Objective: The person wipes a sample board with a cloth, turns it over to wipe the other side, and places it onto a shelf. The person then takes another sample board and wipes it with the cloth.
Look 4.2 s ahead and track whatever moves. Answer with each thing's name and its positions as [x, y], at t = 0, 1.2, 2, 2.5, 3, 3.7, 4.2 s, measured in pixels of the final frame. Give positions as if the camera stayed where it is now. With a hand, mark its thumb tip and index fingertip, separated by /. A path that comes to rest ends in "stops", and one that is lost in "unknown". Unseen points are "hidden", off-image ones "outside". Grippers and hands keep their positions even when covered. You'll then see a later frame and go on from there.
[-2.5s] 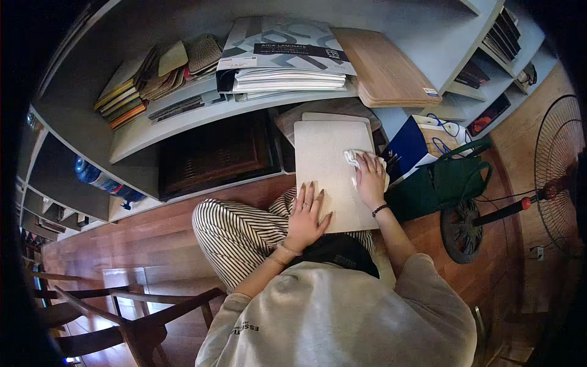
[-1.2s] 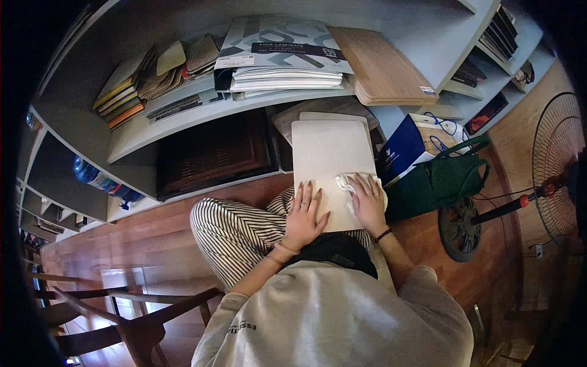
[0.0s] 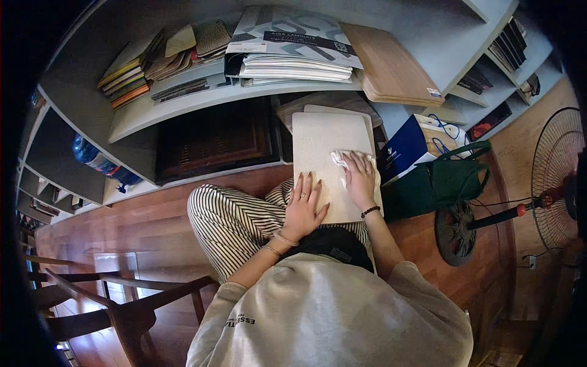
white cloth: [345, 163] [327, 193] [318, 192] [316, 199] [255, 204] [274, 206] [274, 204]
light beige sample board: [335, 166] [333, 164] [333, 164] [333, 165] [336, 165] [343, 170] [353, 157]
left hand: [326, 205]/[319, 181] [324, 225]/[297, 180] [323, 224]/[288, 179] [303, 191]/[314, 182] [258, 193]/[265, 189] [261, 196]/[270, 191] [261, 194]/[270, 188]
right hand: [347, 170]/[345, 155] [331, 207]/[319, 198] [320, 205]/[307, 198] [323, 186]/[318, 170] [372, 202]/[390, 198] [376, 204]/[380, 208] [413, 162]/[413, 161]

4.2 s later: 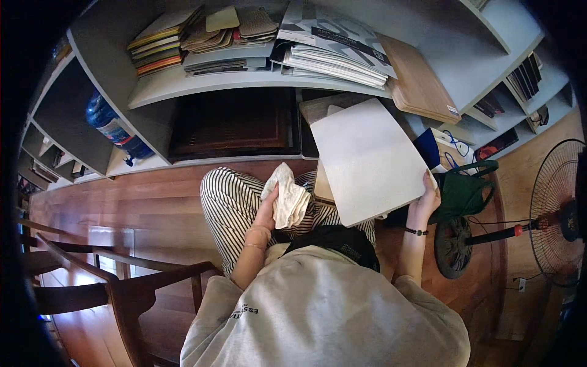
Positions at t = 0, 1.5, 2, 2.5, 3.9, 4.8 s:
white cloth: [287, 196] [287, 198] [287, 198] [287, 199] [376, 191] [376, 181]
light beige sample board: [371, 161] [421, 176] [368, 168] [355, 165] stops
left hand: [276, 184]/[285, 180] [278, 184]/[288, 181] [278, 185]/[287, 181] [276, 185]/[285, 182] [336, 221]/[321, 176] unknown
right hand: [427, 172]/[426, 171] [466, 197]/[480, 184] [346, 212]/[340, 206] [321, 216]/[308, 209] [374, 194]/[393, 176] [373, 186]/[381, 169]

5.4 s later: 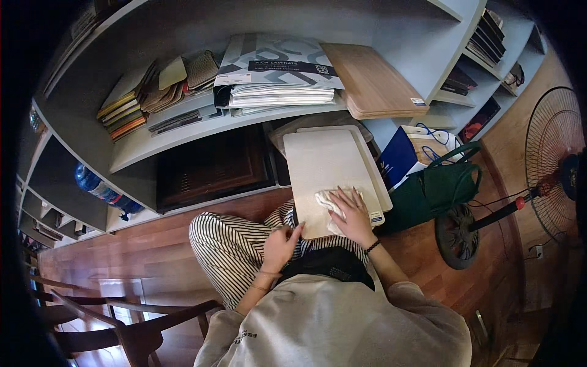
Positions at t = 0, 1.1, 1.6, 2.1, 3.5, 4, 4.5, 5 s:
white cloth: [334, 204] [323, 188] [313, 217] [303, 190] [297, 198] [298, 202] [296, 180] [303, 205]
left hand: [304, 231]/[293, 228] [305, 228]/[309, 231] [304, 229]/[308, 232] [302, 227]/[305, 232] [304, 231]/[306, 235] stops
right hand: [332, 213]/[332, 193] [323, 193]/[320, 178] [316, 225]/[305, 213] [305, 198]/[296, 183] [299, 205]/[290, 191] [299, 213]/[290, 200] [296, 188]/[288, 177] [308, 214]/[298, 202]

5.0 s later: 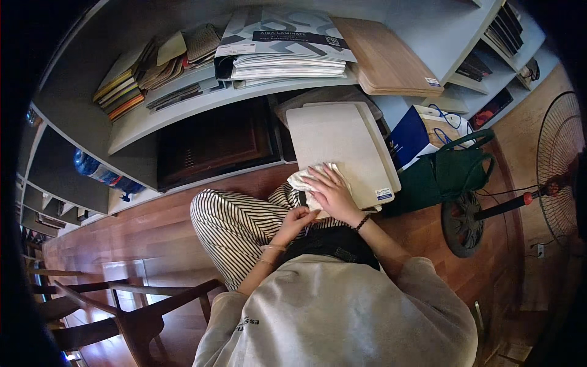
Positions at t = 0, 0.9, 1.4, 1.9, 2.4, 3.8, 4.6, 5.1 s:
white cloth: [309, 183] [317, 181] [324, 156] [326, 170] [342, 171] [362, 150] [355, 145] [349, 162]
left hand: [314, 211]/[313, 217] [312, 212]/[314, 218] [317, 206]/[316, 214] [328, 195]/[313, 181] [340, 204]/[335, 182] [333, 224]/[346, 196] stops
right hand: [314, 192]/[304, 179] [322, 191]/[314, 177] [325, 165]/[321, 151] [331, 178]/[326, 165] [343, 181]/[342, 167] [360, 155]/[363, 143] [354, 151]/[355, 139] [348, 170]/[350, 156]

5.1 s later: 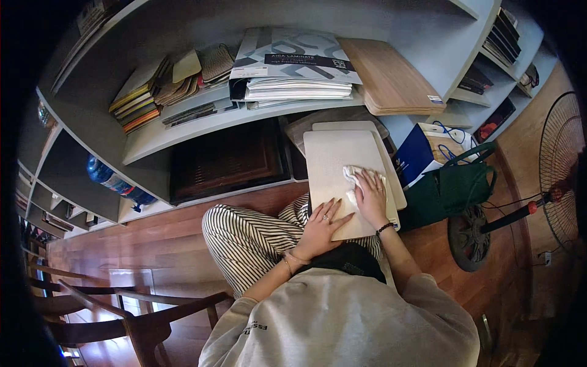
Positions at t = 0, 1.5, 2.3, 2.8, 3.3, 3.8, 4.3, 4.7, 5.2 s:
white cloth: [358, 181] [340, 177] [333, 169] [331, 163] [327, 175] [327, 155] [322, 179] [318, 161] [318, 179]
right hand: [357, 188]/[358, 174] [340, 185]/[338, 171] [335, 176]/[332, 163] [333, 169]/[329, 157] [331, 182]/[325, 170] [329, 162]/[323, 150] [329, 187]/[317, 178] [321, 166]/[311, 157] [324, 186]/[311, 180]

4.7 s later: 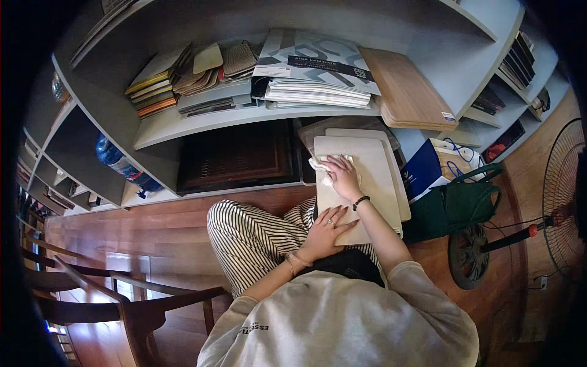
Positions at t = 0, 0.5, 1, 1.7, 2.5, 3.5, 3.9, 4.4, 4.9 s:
white cloth: [327, 167] [324, 185] [322, 170] [324, 163] [323, 163] [322, 154] [323, 177] [321, 149] [323, 173]
right hand: [329, 172]/[320, 162] [330, 192]/[318, 185] [325, 178]/[317, 167] [325, 167]/[318, 158] [325, 168]/[318, 160] [323, 159]/[317, 150] [326, 184]/[319, 173] [325, 151]/[317, 142] [327, 181]/[320, 170]

